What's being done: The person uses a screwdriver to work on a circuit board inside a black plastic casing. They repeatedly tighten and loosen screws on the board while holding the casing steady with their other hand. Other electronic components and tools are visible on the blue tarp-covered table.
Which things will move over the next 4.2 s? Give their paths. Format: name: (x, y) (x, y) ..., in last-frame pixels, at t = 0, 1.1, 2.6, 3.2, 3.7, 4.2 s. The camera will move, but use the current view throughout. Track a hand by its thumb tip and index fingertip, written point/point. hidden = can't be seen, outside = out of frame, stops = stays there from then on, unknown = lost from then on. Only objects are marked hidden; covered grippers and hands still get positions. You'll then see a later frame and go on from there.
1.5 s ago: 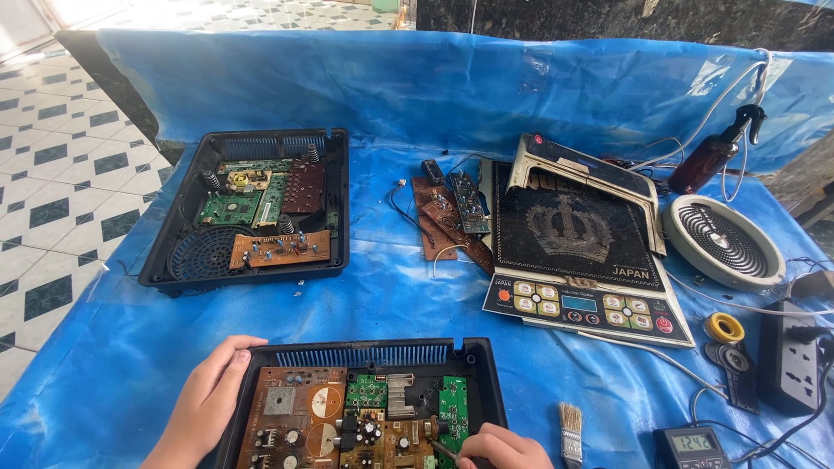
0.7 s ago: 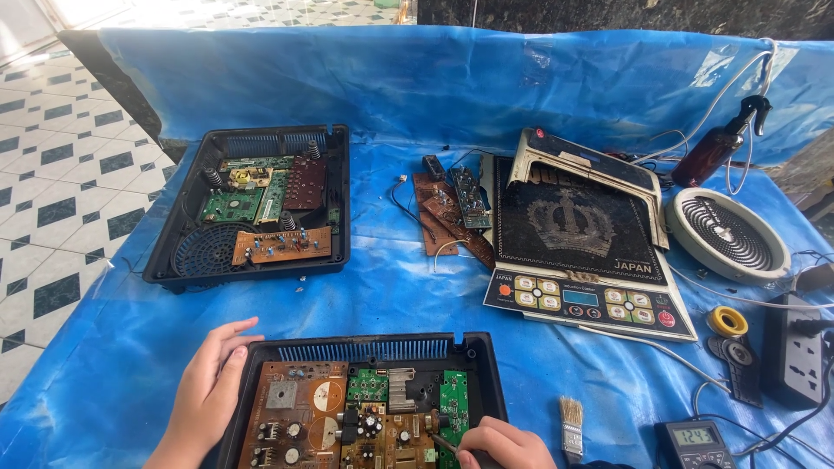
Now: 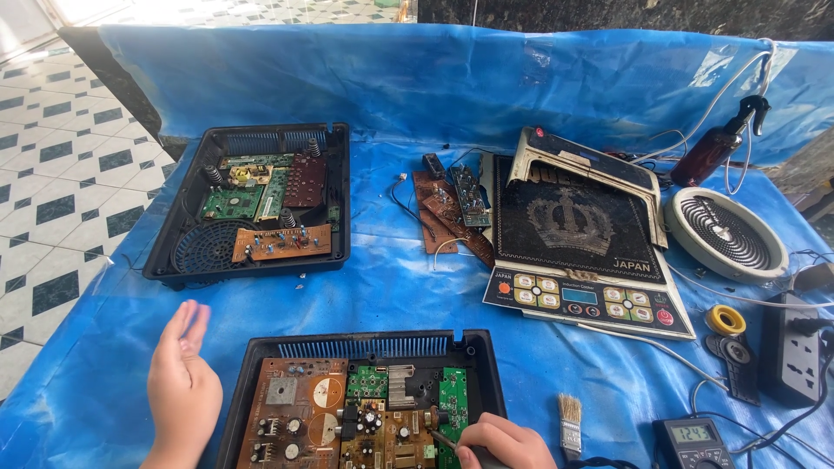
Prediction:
grey-handled soldering iron (screwdriver-like tool): (472, 456) (473, 456) (456, 445) (465, 444) (471, 443) outside
left hand: (188, 351)/(187, 307) (190, 338)/(167, 390) (199, 339)/(197, 306) outside/(85, 303) (9, 366)/(47, 374) (113, 368)/(63, 327)

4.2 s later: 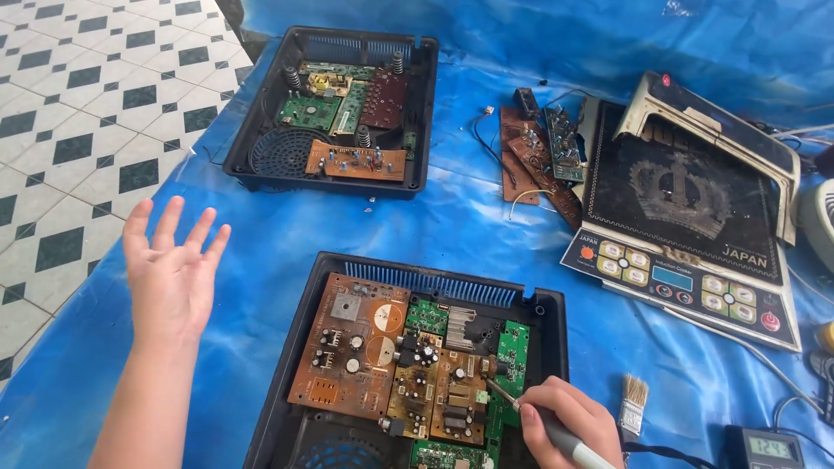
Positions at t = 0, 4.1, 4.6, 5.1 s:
grey-handled soldering iron (screwdriver-like tool): (558, 433) (512, 396) (515, 399) (518, 402)

